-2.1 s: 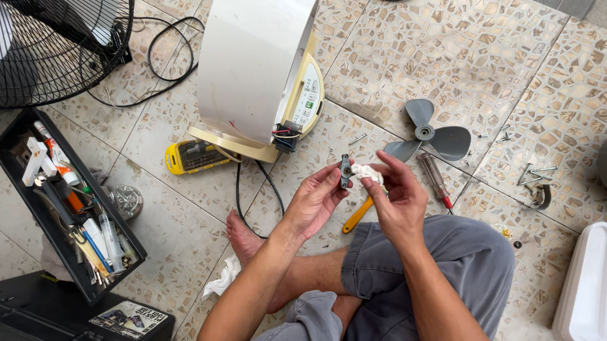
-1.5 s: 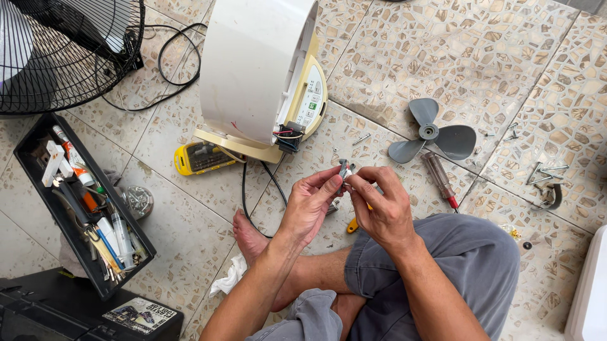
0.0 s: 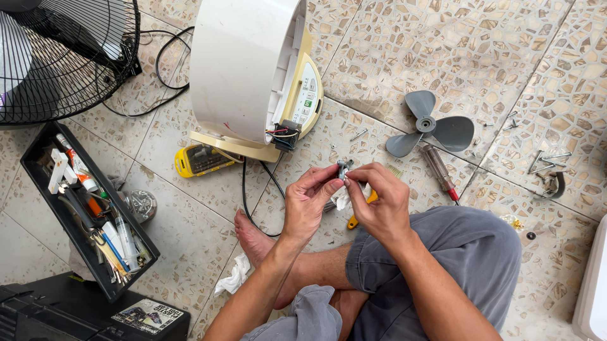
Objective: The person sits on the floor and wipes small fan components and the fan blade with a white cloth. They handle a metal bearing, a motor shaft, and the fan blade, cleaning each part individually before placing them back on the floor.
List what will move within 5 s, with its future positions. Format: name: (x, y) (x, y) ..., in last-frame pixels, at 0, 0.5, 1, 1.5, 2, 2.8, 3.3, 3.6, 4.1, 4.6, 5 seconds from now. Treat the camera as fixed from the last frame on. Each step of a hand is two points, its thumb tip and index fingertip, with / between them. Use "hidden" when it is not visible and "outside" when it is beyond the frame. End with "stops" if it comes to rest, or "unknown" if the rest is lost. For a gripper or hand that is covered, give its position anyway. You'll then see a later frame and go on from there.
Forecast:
small grey metal bearing bracket: (342, 174) (344, 177) (335, 178) (337, 177) (343, 179) (331, 179) (341, 185) (344, 186) (335, 188) (342, 187) (343, 181)
small stained white tissue: (344, 193) (351, 197) (364, 183) (343, 190) (352, 183) (353, 190) (351, 180) (394, 155) (348, 176) (353, 190) (352, 190)
left hand: (340, 185)/(338, 165) (340, 186)/(342, 169) (327, 183)/(335, 167) (330, 188)/(337, 174) (343, 193)/(340, 175) (339, 188)/(315, 152) (348, 194)/(318, 151) (345, 196)/(313, 153) (341, 195)/(308, 151) (342, 200)/(334, 175) (344, 196)/(337, 176)
right hand: (348, 181)/(350, 175) (352, 186)/(348, 182) (369, 177)/(366, 168) (349, 188)/(352, 178) (356, 185)/(355, 181) (358, 184)/(358, 174) (357, 175)/(360, 170) (397, 158)/(402, 143) (355, 181)/(359, 169) (350, 192)/(348, 176) (350, 191)/(350, 182)

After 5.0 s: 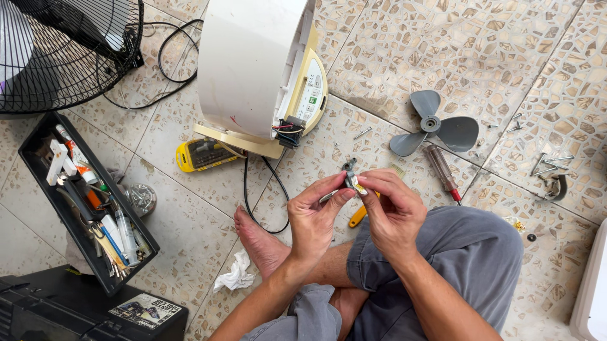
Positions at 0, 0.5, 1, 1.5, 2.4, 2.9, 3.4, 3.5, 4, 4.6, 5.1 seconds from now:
small grey metal bearing bracket: (350, 179) (340, 180) (341, 176) (345, 177) (344, 187) (340, 183) (339, 181) (339, 183) (342, 181) (340, 187) (337, 186)
small stained white tissue: (359, 188) (364, 192) (349, 188) (352, 189) (364, 190) (366, 189) (351, 196) (374, 189) (347, 193) (399, 179) (355, 196)
left hand: (351, 194)/(345, 174) (327, 186)/(335, 177) (331, 189)/(338, 175) (339, 193)/(343, 176) (328, 187)/(341, 180) (327, 186)/(339, 175) (328, 184)/(336, 169) (326, 185)/(338, 172) (333, 190)/(339, 176) (325, 187)/(338, 177) (323, 186)/(333, 174)
right hand: (358, 189)/(359, 179) (375, 190)/(375, 182) (347, 200)/(351, 173) (354, 196)/(361, 179) (370, 195)/(387, 169) (368, 192)/(383, 171) (361, 196)/(371, 182) (377, 189)/(391, 171) (352, 196)/(366, 181) (400, 181)/(422, 167) (362, 198)/(375, 186)

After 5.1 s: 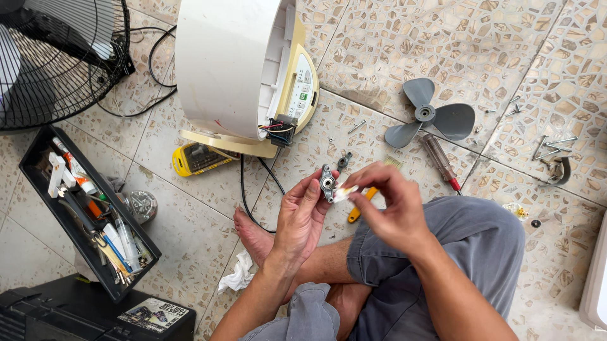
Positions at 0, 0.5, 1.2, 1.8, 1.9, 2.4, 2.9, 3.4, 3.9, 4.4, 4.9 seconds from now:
small stained white tissue: (344, 192) (342, 183) (368, 167) (333, 183) (333, 184) (333, 184) (330, 183) (332, 190) (335, 182) (347, 185) (341, 186)
left hand: (313, 184)/(323, 171) (318, 186)/(327, 171) (304, 177)/(325, 160) (317, 184)/(328, 160) (318, 185)/(327, 162) (319, 187)/(324, 165) (317, 187)/(321, 169) (316, 190)/(323, 173) (318, 188)/(325, 171) (325, 191)/(325, 172) (317, 188)/(321, 170)
right hand: (352, 194)/(363, 182) (351, 188)/(358, 173) (374, 170)/(376, 155) (330, 190)/(336, 172) (334, 184)/(342, 172) (334, 189)/(342, 178) (330, 189)/(330, 179) (334, 193)/(336, 186) (334, 189)/(336, 180) (334, 186)/(353, 171) (333, 194)/(331, 180)

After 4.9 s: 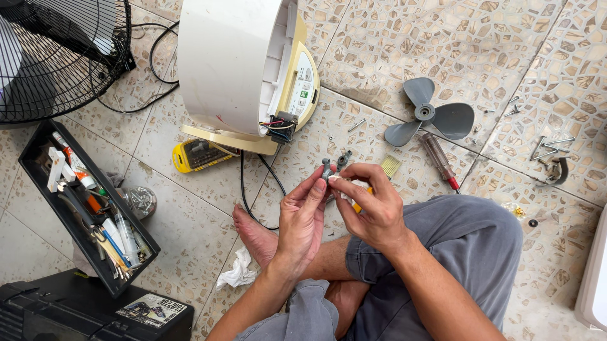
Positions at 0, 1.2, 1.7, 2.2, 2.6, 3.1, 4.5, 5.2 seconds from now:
small stained white tissue: (343, 184) (362, 182) (337, 185) (339, 187) (339, 190) (356, 198) (390, 177) (389, 165)
right hand: (335, 192)/(333, 177) (347, 192)/(348, 172) (337, 192)/(343, 183) (334, 189)/(337, 182) (331, 191)/(335, 181) (341, 200)/(348, 192) (388, 180)/(387, 172) (394, 160)/(387, 148)

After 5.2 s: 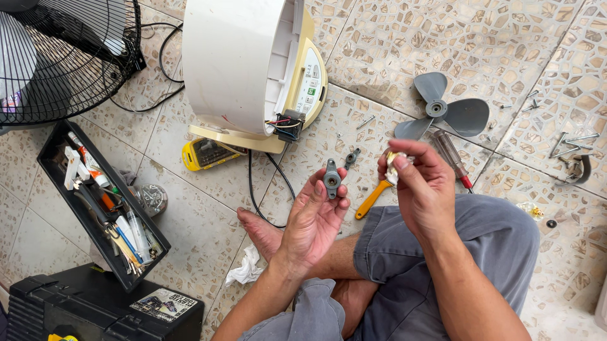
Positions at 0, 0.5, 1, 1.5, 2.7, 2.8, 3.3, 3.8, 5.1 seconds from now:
small grey metal bearing bracket: (331, 180) (327, 170) (338, 158) stops
small stained white tissue: (395, 165) (406, 148) (489, 137) hidden hidden hidden hidden (566, 287) (566, 287)
grey three-blade fan propeller: (436, 109) (436, 109) (436, 109) (436, 109) (436, 109) (427, 116) (441, 122) (357, 178) (334, 188)
crumpled white tissue: (245, 268) (245, 268) (245, 268) (245, 268) (245, 268) (245, 268) (245, 268) (245, 268) (400, 174)
left hand: (318, 186)/(325, 171) (331, 183)/(327, 161) (339, 162)/(337, 148) (324, 165)/(325, 183) (312, 175)/(316, 200) (322, 183)/(329, 189) (332, 187)/(333, 173) (280, 222)/(281, 238) (326, 182)/(354, 172)
right hand: (400, 160)/(392, 147) (397, 149)/(399, 129) (479, 135)/(488, 120) (568, 261)/(577, 260) (462, 115)/(474, 89) (456, 119)/(461, 105) (472, 142)/(475, 128) (396, 188)/(394, 175) (392, 198)/(387, 190)

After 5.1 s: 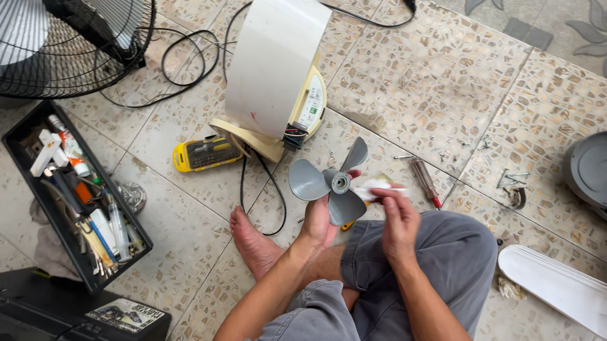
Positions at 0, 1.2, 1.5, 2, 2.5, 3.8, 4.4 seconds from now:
grey three-blade fan propeller: (340, 183) (341, 194) (340, 194) (341, 190) (349, 195) (333, 188) (328, 191)
crumpled white tissue: (377, 190) (366, 200) (354, 197) (349, 207) (354, 221) (338, 194) (345, 208)
left hand: (329, 179)/(352, 174) (325, 192)/(346, 193) (323, 198)/(338, 189) (321, 187)/(346, 190) (333, 197)/(346, 190) (318, 199)/(331, 186) (317, 192)/(334, 189)
right hand: (383, 199)/(378, 193) (367, 205)/(372, 199) (347, 205)/(348, 192) (349, 209)/(351, 193) (367, 206)/(355, 202) (357, 205)/(346, 189) (357, 204)/(356, 194)

